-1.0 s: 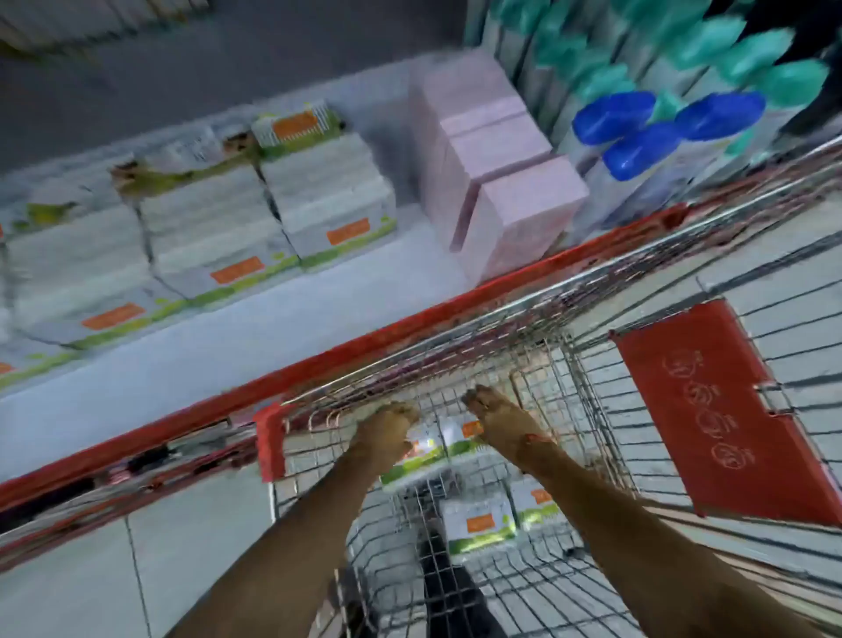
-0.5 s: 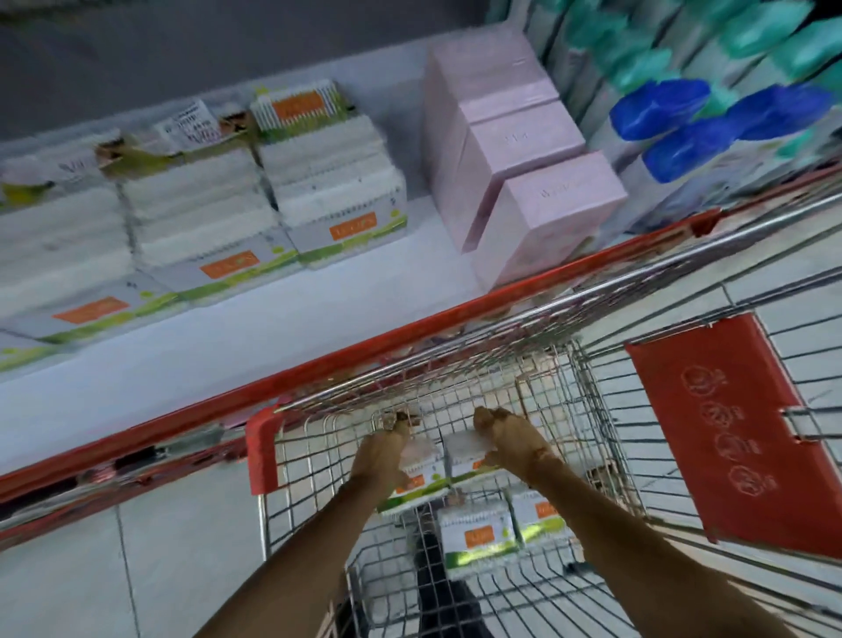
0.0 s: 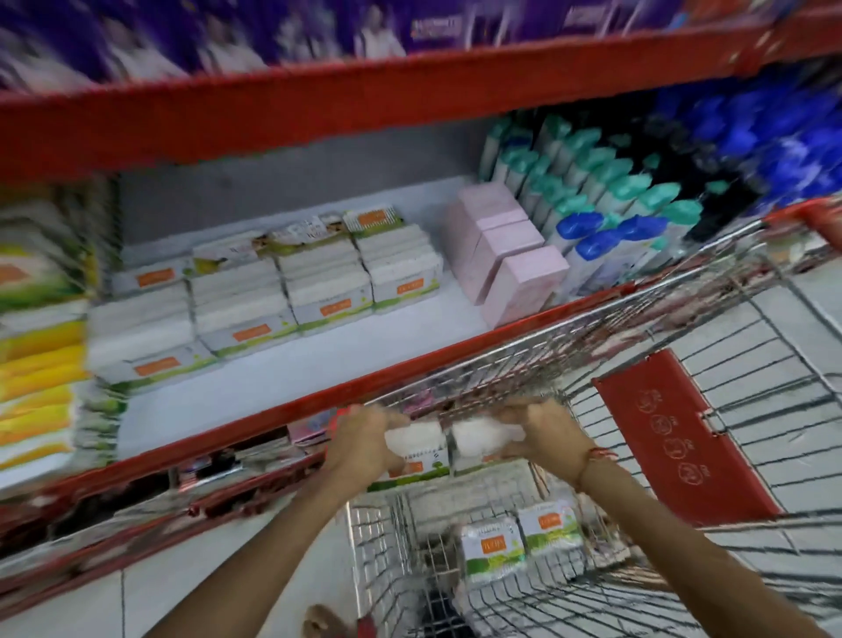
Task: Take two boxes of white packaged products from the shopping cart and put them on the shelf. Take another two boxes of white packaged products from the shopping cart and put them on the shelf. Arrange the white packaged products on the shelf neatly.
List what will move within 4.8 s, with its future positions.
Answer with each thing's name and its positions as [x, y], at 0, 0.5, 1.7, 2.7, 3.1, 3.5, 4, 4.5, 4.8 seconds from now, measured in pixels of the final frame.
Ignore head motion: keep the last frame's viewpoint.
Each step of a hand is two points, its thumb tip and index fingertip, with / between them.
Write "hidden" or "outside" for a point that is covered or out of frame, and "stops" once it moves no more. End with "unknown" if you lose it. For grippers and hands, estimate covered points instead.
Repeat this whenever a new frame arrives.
white pack with orange and green label: [409, 451] [217, 390] [141, 417] stops
white pack with orange and green label: [487, 442] [336, 354] [249, 382] stops
white pack with orange and green label: [492, 547] [492, 547] [492, 547] [495, 554] [469, 546] [441, 484] [386, 343] [373, 340] [360, 347]
white pack with orange and green label: [550, 525] [550, 525] [550, 525] [548, 538] [560, 546] [517, 481] [469, 335] [431, 323] [426, 324]
left hand: [412, 471]/[411, 423] [219, 413]/[207, 350] [410, 406]/[410, 394] [495, 550]/[480, 501] [472, 546]/[458, 508] [444, 503]/[435, 462] [386, 367]/[364, 311] [367, 362]/[353, 315] [351, 355]/[327, 315]
right hand: [490, 456]/[483, 412] [326, 378]/[317, 319] [439, 417]/[434, 409] [550, 521]/[535, 508] [554, 532]/[551, 527] [519, 492]/[513, 457] [480, 344]/[465, 293] [442, 337]/[425, 292] [429, 334]/[419, 293]

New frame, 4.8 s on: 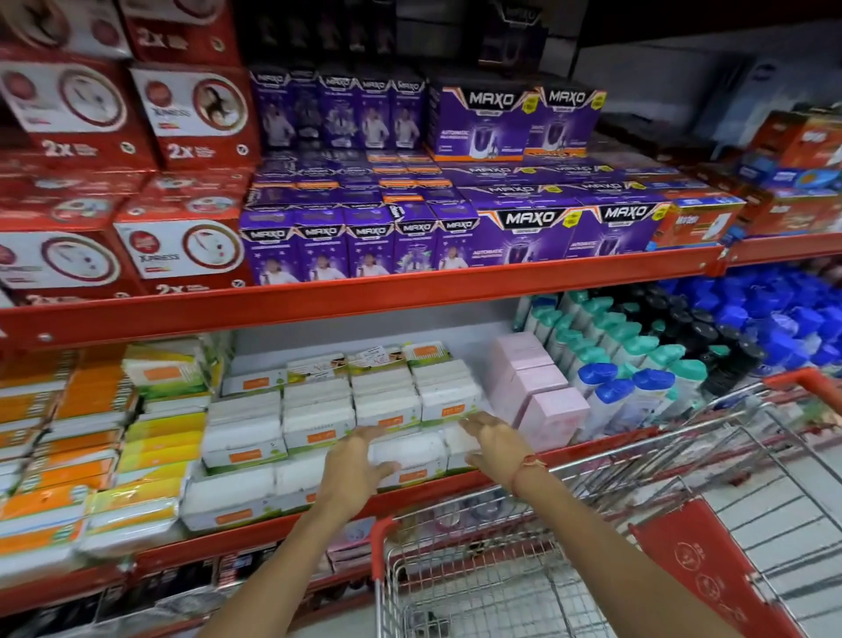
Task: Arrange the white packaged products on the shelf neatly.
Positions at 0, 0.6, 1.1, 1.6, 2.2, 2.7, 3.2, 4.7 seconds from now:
white pack with orange and green label: [228, 499] [229, 488] [237, 466] stops
white pack with orange and green label: [304, 479] [327, 472] [318, 449] [320, 449] [320, 449] [316, 448] stops
white pack with orange and green label: [407, 459] [412, 458] [412, 458] [412, 458] [396, 438] [388, 427] [388, 427] [397, 424]
white pack with orange and green label: [464, 445] [478, 444] [478, 444] [478, 444] [459, 427] [474, 422] [474, 422] [457, 423]
left hand: [402, 464]/[386, 427] [243, 483]/[240, 500] [248, 463]/[252, 476] [352, 455]/[349, 484] [397, 427]/[394, 439] [355, 412]/[358, 431] [273, 470]/[255, 383] [422, 425]/[396, 370]
right hand: [467, 453]/[460, 416] [309, 468]/[322, 476] [313, 446]/[316, 455] [395, 463]/[399, 488] [466, 417]/[467, 427] [413, 392]/[429, 410] [300, 478]/[311, 376] [429, 428]/[433, 364]

